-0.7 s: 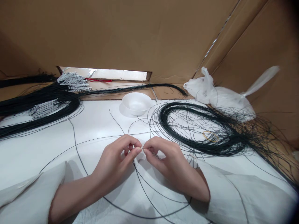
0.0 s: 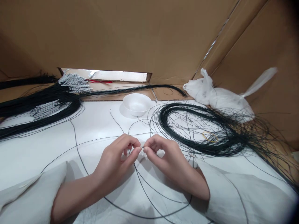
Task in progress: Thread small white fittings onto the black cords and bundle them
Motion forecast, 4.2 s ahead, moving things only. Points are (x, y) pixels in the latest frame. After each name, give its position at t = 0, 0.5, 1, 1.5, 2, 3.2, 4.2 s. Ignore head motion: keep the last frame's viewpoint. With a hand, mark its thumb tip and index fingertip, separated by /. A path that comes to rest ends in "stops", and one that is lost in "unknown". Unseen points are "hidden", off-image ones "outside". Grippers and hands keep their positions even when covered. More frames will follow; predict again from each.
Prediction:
black cord with white fittings: (143, 147) (142, 147) (143, 148) (141, 147) (140, 150) (141, 147) (134, 135)
left hand: (138, 148)/(139, 150) (138, 149)/(140, 151) (138, 150)/(142, 150) (136, 147)/(137, 150) (135, 151)/(137, 155) (137, 146)/(137, 152) (118, 131)/(116, 137)
right hand: (147, 149)/(145, 152) (147, 150)/(144, 151) (146, 150)/(144, 150) (145, 149)/(142, 150) (144, 153)/(143, 153) (145, 151)/(142, 149) (144, 143)/(146, 147)

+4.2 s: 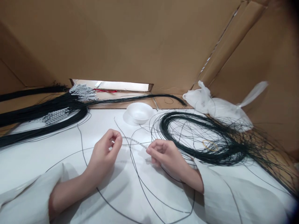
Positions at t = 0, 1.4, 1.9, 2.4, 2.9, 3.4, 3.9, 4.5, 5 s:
black cord with white fittings: (136, 142) (136, 147) (140, 146) (139, 149) (138, 150) (138, 150) (138, 149) (140, 150) (142, 149)
left hand: (123, 137)/(121, 143) (124, 143)/(126, 144) (128, 149)/(133, 150) (131, 153)/(132, 153) (131, 149)/(128, 149) (131, 147)/(130, 148) (132, 149)/(130, 149) (135, 159)/(140, 147) (127, 152)/(133, 155)

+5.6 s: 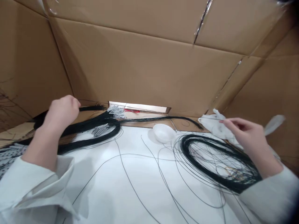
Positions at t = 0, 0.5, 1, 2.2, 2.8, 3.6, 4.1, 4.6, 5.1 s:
black cord with white fittings: (143, 113) (128, 117) (105, 124) (105, 129) hidden hidden hidden hidden hidden
plain black cord: (126, 154) (126, 154) (126, 154) (132, 150) (146, 141) (166, 123) (161, 118) (166, 147) (160, 152)
left hand: (76, 101)/(79, 108) (104, 125)/(100, 126) (108, 120)/(103, 122) (106, 120)/(103, 123) (110, 116)/(104, 114) (137, 132)/(136, 141) unknown
right hand: (223, 122)/(221, 122) (184, 97)/(186, 98) (135, 139)/(138, 137) (140, 151)/(139, 153) (158, 142)/(159, 142) (207, 114)/(204, 112) (220, 117)/(215, 117) (197, 141)/(192, 131) (186, 135)/(178, 133)

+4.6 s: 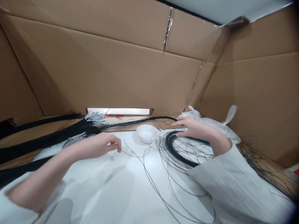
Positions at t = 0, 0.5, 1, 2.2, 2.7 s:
plain black cord: (150, 146) (144, 152) (136, 157) (142, 164) (142, 146)
right hand: (177, 134)/(172, 126) (166, 130)/(159, 130) (163, 121)/(157, 120) (146, 158)/(142, 157) (154, 139)/(152, 139)

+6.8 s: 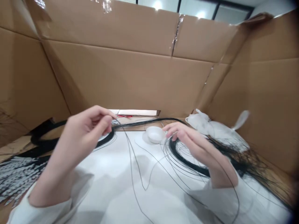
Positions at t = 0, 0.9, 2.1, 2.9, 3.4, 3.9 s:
plain black cord: (135, 159) (121, 108) (172, 93) (179, 110) (150, 162) (137, 145)
right hand: (178, 131)/(168, 137) (174, 119)/(177, 134) outside (267, 93)/(244, 99) (171, 112)/(168, 113) (148, 125)/(145, 120)

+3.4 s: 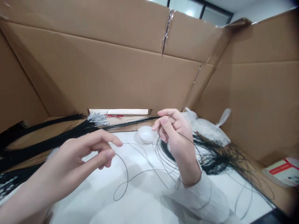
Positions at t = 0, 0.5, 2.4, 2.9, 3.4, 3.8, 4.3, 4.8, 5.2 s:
plain black cord: (140, 173) (125, 155) (115, 101) (125, 126) (137, 157) (124, 153) (126, 154) (131, 163) (157, 128)
left hand: (115, 154)/(119, 146) (122, 137)/(126, 134) unknown
right hand: (163, 115)/(160, 116) (138, 131)/(134, 126) (199, 101)/(202, 111) unknown

